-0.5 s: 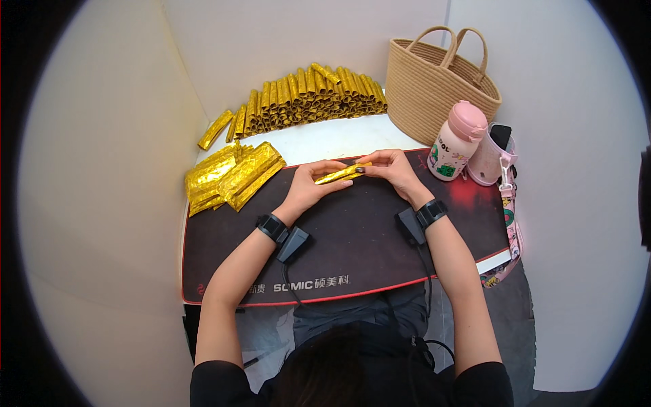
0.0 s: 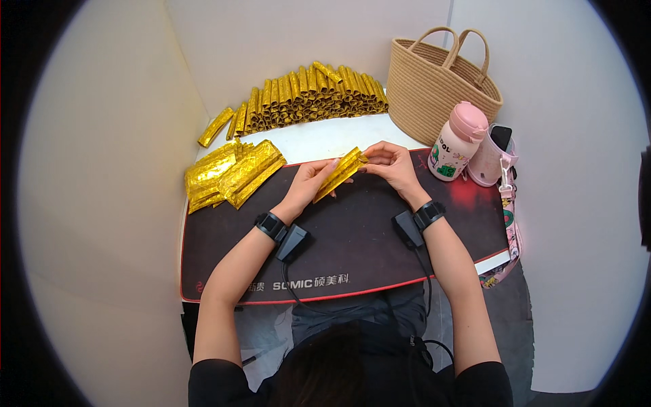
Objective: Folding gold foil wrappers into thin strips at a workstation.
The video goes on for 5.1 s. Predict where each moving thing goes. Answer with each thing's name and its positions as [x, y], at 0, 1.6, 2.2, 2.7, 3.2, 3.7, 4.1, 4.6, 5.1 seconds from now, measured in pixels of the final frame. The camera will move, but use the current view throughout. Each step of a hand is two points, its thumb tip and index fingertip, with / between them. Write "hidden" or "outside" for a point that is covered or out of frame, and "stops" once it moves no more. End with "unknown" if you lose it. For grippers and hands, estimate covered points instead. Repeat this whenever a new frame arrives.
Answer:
gold foil wrapper: [339, 174] [334, 186] [337, 169] [332, 156] [316, 176] [327, 192] [329, 196] [320, 199] [320, 201]
left hand: [337, 164]/[348, 164] [344, 177]/[348, 168] [339, 171]/[339, 165] [320, 157]/[315, 138] [308, 151]/[316, 144] [340, 171]/[344, 159] [348, 180]/[341, 159] [343, 190]/[347, 203] [342, 195]/[343, 209]
right hand: [364, 166]/[362, 151] [362, 164]/[357, 160] [367, 157]/[362, 156] [365, 157]/[362, 149] [351, 167]/[348, 141] [349, 175]/[339, 152] [353, 171]/[344, 163] [355, 180]/[347, 176] [357, 187]/[344, 183]

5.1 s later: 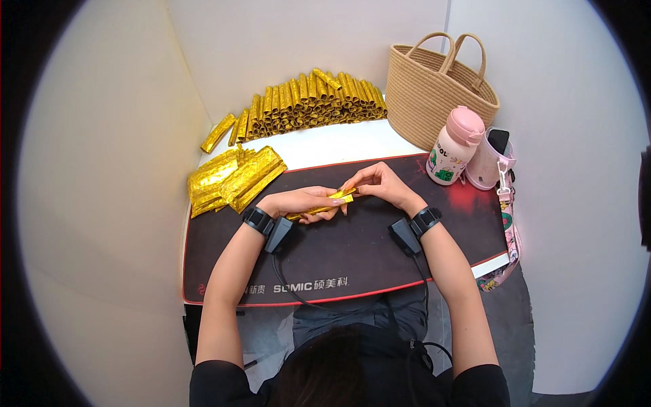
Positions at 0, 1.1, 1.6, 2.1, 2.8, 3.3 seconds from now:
left hand: [342, 199]/[343, 213] [341, 193]/[346, 205] [341, 199]/[340, 205] [349, 205]/[348, 208] [339, 198]/[335, 215] [335, 215]/[330, 224]
right hand: [357, 191]/[344, 187] [355, 185]/[344, 178] [351, 187]/[336, 176] [352, 192]/[343, 186] [349, 198]/[344, 191] [341, 201]/[336, 195]

